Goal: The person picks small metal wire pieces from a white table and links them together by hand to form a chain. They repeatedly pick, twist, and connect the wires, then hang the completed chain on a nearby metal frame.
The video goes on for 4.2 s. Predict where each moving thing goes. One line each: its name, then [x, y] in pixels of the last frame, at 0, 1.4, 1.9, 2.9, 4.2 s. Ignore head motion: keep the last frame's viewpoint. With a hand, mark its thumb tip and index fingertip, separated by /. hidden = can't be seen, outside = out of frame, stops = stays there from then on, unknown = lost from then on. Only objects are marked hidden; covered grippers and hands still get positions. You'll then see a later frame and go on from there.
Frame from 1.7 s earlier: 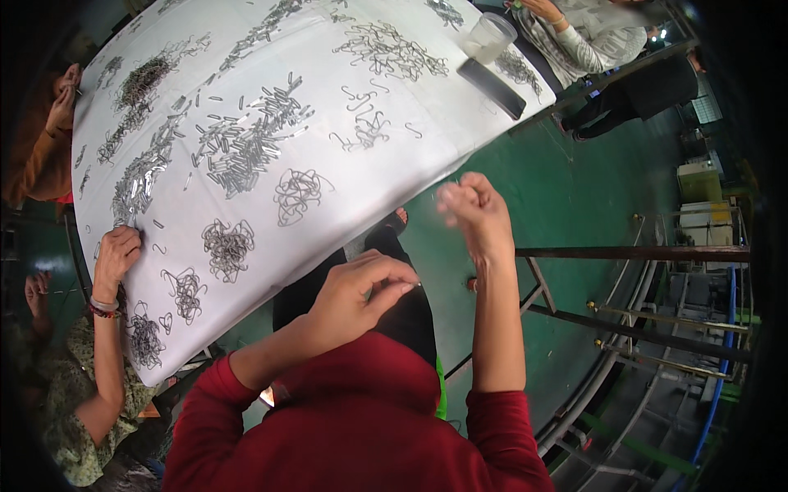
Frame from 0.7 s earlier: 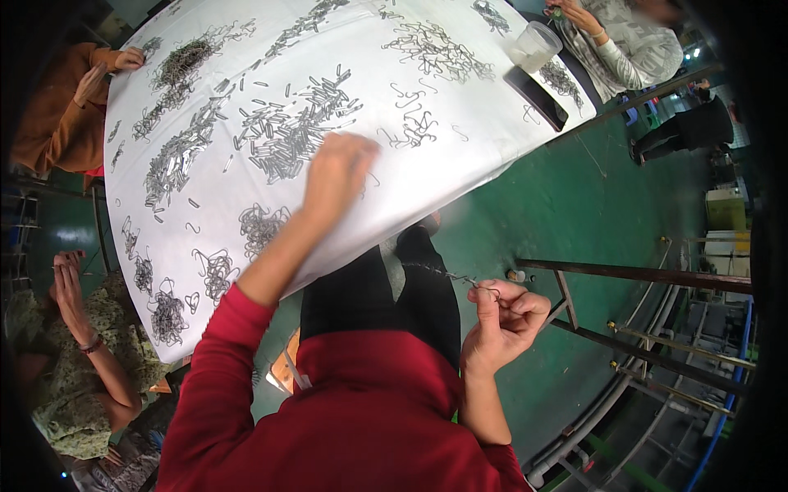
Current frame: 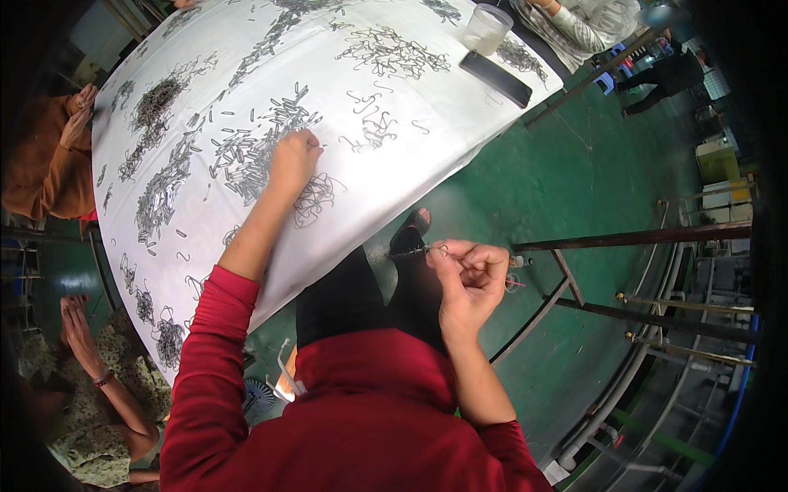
metal wire chain: [414, 251] [431, 260] [431, 285] [417, 280] [423, 254]
left hand: [317, 148]/[313, 144] [418, 265]/[422, 259] [420, 289]/[424, 280] [411, 282]/[414, 275] [416, 257]/[423, 239]
right hand: [439, 254]/[470, 259] [438, 233]/[450, 222] [358, 144]/[360, 136] [352, 113]/[352, 110] [439, 256]/[445, 253]

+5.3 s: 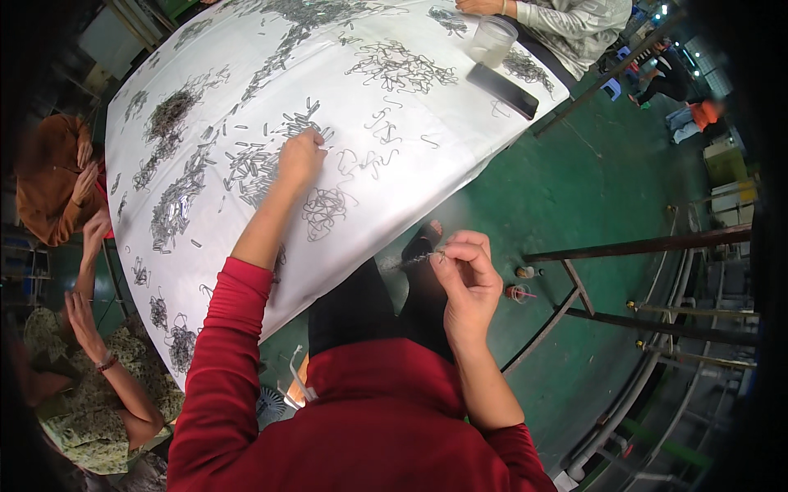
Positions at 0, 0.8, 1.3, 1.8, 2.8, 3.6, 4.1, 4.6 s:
metal wire chain: [416, 260] [421, 267] [426, 263] [439, 307] [442, 313] [437, 297] [438, 284] [442, 278]
S-shaped wire hook: hidden hidden hidden hidden hidden hidden [460, 253] [466, 281]
left hand: [321, 151]/[318, 148] [415, 266]/[416, 258] [414, 271]/[418, 262] [427, 312]/[432, 302] [432, 316]/[436, 307] [430, 301]/[431, 294] [428, 287]/[434, 280] [434, 281]/[440, 272]
right hand: [430, 260]/[439, 254] [415, 266]/[425, 260] [414, 280]/[426, 264] [361, 156]/[369, 156] [383, 159]/[380, 154] [379, 154]/[383, 150] [463, 258]/[467, 237] [462, 289]/[464, 280]

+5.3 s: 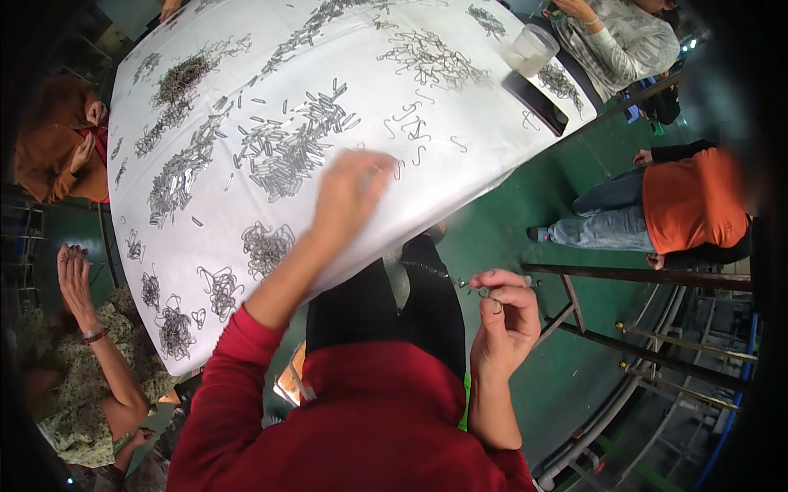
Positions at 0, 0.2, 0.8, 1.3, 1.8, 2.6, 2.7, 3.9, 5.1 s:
metal wire chain: [443, 276] [449, 277] [455, 268] [462, 262] [448, 270] [445, 277] [446, 270] [468, 261] [458, 302]
S-shaped wire hook: [478, 290] [475, 288] [481, 272] [485, 259] [474, 266] [472, 278] [473, 270] hidden hidden
left hand: [386, 175]/[388, 162] [347, 123]/[345, 119] [352, 133]/[349, 127] [351, 130]/[353, 123] [463, 264]/[479, 260] [407, 163]/[414, 156] [387, 131]/[390, 126] [474, 252]/[477, 244] [447, 305]/[453, 293]
right hand: [479, 302]/[490, 297] [469, 299]/[481, 292] [475, 274]/[481, 269] [479, 263]/[484, 257] [461, 266]/[467, 259] [450, 284]/[451, 268] [452, 283]/[454, 266] [450, 264]/[458, 254] [425, 142]/[421, 141]

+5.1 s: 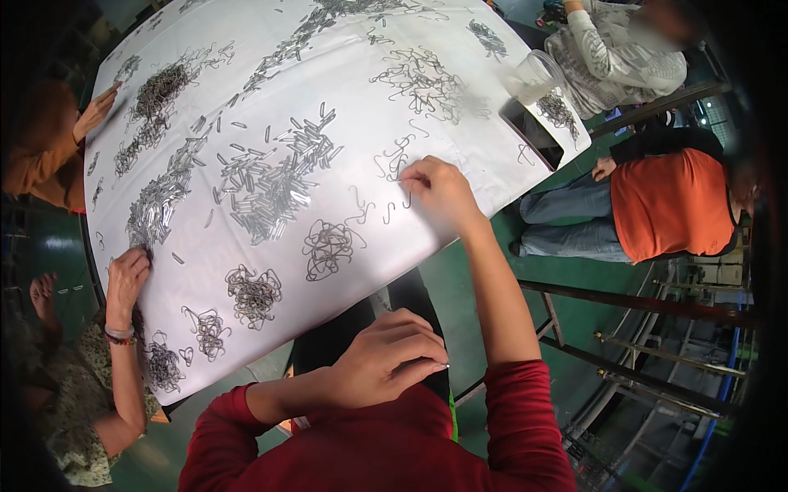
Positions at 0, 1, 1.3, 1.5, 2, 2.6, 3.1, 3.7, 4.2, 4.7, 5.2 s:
metal wire chain: [446, 365] [445, 364] [438, 358] [443, 360] [457, 356] [459, 354] [440, 343] [446, 341] [442, 340] [444, 353] [450, 340]
S-shaped wire hook: hidden [422, 175] [455, 186] [486, 260] [487, 360] [486, 360] [475, 353] [472, 333] [457, 327] hidden hidden
oval metal link: hidden hidden hidden hidden hidden hidden hidden hidden [416, 280] [466, 346] [454, 334]
left hand: [435, 365]/[442, 358] [437, 365]/[441, 361] [440, 362]/[447, 358] [445, 361]/[454, 358] [453, 356]/[462, 345] [436, 325]/[444, 305] [334, 149]/[330, 146] [322, 152]/[324, 146] [408, 271]/[406, 266] [457, 350]/[459, 346] [442, 348]/[451, 340]
right hand: [416, 178]/[411, 175] [424, 177]/[427, 169] [458, 200]/[460, 188] [490, 266]/[488, 245] [479, 366]/[486, 362] [472, 363]/[482, 358] [462, 355]/[472, 351] [461, 338]/[468, 334] [447, 334]/[457, 329] [440, 340]/[451, 337] [439, 341]/[448, 334]

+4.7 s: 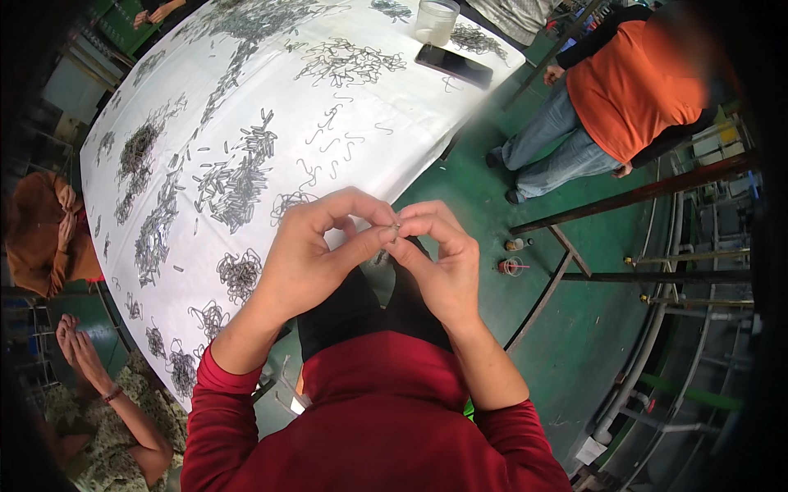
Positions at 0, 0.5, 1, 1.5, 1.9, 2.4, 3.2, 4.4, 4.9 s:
metal wire chain: [385, 248] [388, 235] [389, 226] [389, 238] [393, 263] [387, 254] [412, 209] [506, 194] [690, 347]
S-shaped wire hook: hidden hidden hidden hidden hidden hidden [441, 208] [526, 180] hidden
oval metal link: [394, 226] [388, 226] [388, 220] [387, 230] [392, 256] [396, 249] [414, 208] hidden hidden
left hand: [386, 233]/[387, 228] [373, 238]/[377, 225] [373, 227]/[375, 217] [372, 238]/[374, 228] [385, 260]/[382, 252] [387, 256]/[385, 246] [399, 219]/[400, 205] [497, 202]/[507, 171] unknown
right hand: [386, 244]/[394, 236] [384, 243]/[388, 233] [384, 238]/[392, 230] [382, 252]/[386, 233] [394, 136]/[396, 136] [365, 143]/[369, 136] [438, 221]/[439, 209] [525, 193]/[522, 181] unknown

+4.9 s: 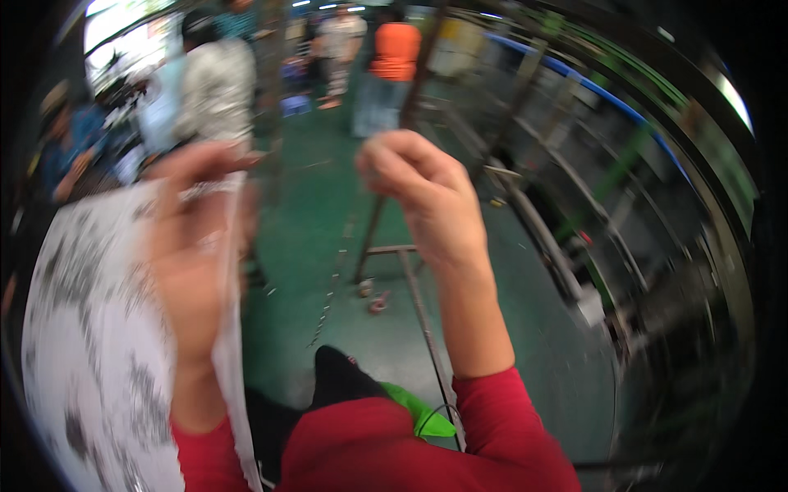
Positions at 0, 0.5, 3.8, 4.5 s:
metal wire chain: [336, 273] [598, 205] [592, 343] hidden
left hand: [250, 190]/[225, 136] [109, 251]/[218, 97] [196, 231]/[208, 212] [125, 352]/[136, 350]
right hand: [377, 152]/[363, 148] [626, 147]/[612, 146] [604, 290]/[603, 276] [246, 346]/[241, 339]

